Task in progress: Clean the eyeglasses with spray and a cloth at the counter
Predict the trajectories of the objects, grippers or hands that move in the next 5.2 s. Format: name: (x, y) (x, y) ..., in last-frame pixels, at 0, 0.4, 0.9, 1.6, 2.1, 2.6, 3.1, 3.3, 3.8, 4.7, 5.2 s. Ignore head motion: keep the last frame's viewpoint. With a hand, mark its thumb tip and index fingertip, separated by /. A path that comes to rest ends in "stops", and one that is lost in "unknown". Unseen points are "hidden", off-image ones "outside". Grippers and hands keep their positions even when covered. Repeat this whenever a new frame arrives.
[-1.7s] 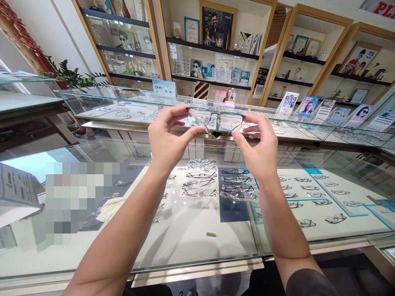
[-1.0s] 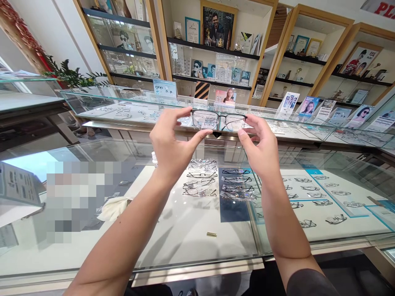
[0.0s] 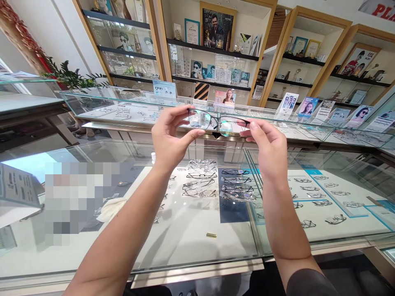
black-framed eyeglasses: (218, 123) (218, 125) (219, 134) (219, 141) (224, 137) (220, 128) (217, 136) (224, 150) (238, 163) (235, 168) (237, 170)
left hand: (206, 133)/(190, 109) (207, 133)/(194, 111) (216, 145)/(208, 120) (221, 154)/(215, 126) (218, 145)/(208, 117) (225, 139)/(223, 140) (217, 137)/(214, 142) (220, 149)/(218, 153) (236, 160)/(235, 160) (236, 163)/(234, 162) (202, 181)/(200, 183)
right hand: (251, 123)/(242, 123) (252, 123)/(236, 120) (239, 134)/(235, 134) (229, 143)/(229, 148) (228, 140)/(228, 142) (224, 137)/(220, 136) (233, 137)/(239, 150) (253, 137)/(269, 155) (266, 153)/(274, 165) (258, 155)/(269, 166) (256, 155)/(267, 166)

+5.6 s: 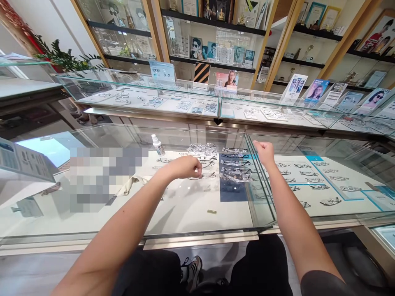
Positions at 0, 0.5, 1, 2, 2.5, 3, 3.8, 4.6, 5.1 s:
thin rose-gold eyeglasses: (201, 175) (206, 142) (213, 143) (210, 143) (217, 143) (214, 141) (211, 146) (220, 144) (231, 137)
left hand: (197, 175)/(198, 177) (204, 143)/(203, 146) (210, 148)/(208, 149) (208, 147)/(206, 149) (213, 152)/(211, 154) (197, 138)/(195, 140) (211, 152)/(207, 152) (198, 142)/(200, 142) unknown
right hand: (254, 140)/(265, 151) (217, 144)/(221, 151) (212, 151)/(213, 154) (220, 147)/(219, 146) (222, 146)/(222, 142) (229, 145)/(227, 144) (207, 156)/(206, 152) (215, 151)/(211, 152) (226, 144)/(221, 146)

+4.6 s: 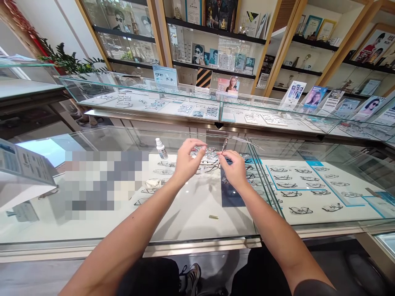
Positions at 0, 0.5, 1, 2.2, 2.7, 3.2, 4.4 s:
thin rose-gold eyeglasses: (224, 149) (235, 142) (236, 141) (214, 154) (227, 148) stops
small white spray bottle: (162, 149) hidden hidden (202, 155) (209, 157) (171, 139) (169, 147)
right hand: (220, 156)/(217, 157) (231, 149)/(227, 151) (232, 149)/(227, 151) (215, 158)/(212, 164) (225, 149)/(222, 155) stops

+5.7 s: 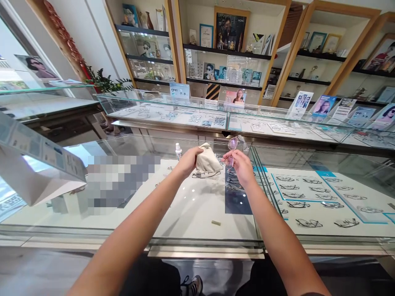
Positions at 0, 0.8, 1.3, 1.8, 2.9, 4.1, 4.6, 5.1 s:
thin rose-gold eyeglasses: (232, 151) (223, 157) (225, 156) (221, 157) (215, 162) (213, 167) (213, 171) (214, 167)
left hand: (203, 150)/(205, 152) (211, 159)/(213, 157) (211, 166)/(215, 156) (206, 153)/(206, 157) (207, 157)/(208, 153) (213, 160)/(214, 161) (210, 155)/(211, 166) (214, 165)/(213, 159)
right hand: (232, 152)/(228, 157) (223, 158)/(221, 164) (225, 157)/(221, 161) (222, 159)/(219, 166) (213, 167)/(211, 174) (214, 167)/(212, 174) (211, 171)/(209, 179) (216, 167)/(213, 174)

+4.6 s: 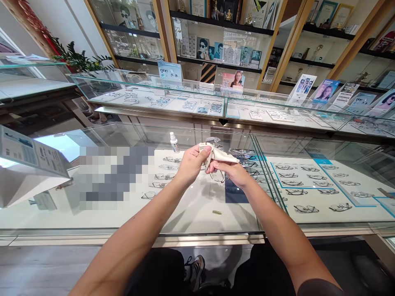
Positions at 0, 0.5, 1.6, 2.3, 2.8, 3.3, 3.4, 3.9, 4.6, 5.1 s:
left hand: (211, 147)/(213, 158) (217, 158)/(214, 151) (218, 155)/(215, 152) (211, 148)/(213, 152) (210, 145)/(211, 159) (211, 148)/(214, 151) (212, 148)/(214, 152) (216, 153)/(213, 150) (214, 151)/(208, 144) (216, 153)/(213, 150)
right hand: (212, 164)/(210, 172) (217, 160)/(214, 168) (215, 161)/(213, 166) (216, 159)/(214, 164) (212, 164)/(212, 170) (219, 156)/(216, 161) (219, 156)/(216, 161) (215, 158)/(213, 164) (213, 160)/(210, 165) (213, 160)/(209, 165)

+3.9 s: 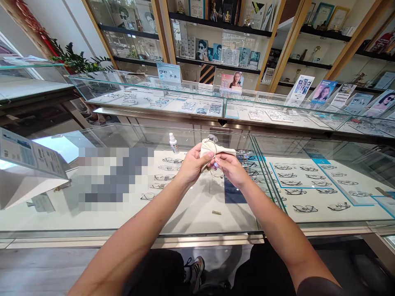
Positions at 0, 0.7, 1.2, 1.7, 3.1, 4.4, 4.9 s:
left hand: (216, 153)/(212, 150) (213, 151)/(207, 145) (216, 153)/(212, 150) (206, 143)/(206, 151) (211, 149)/(211, 150) (213, 152)/(212, 148) (204, 142)/(209, 151)

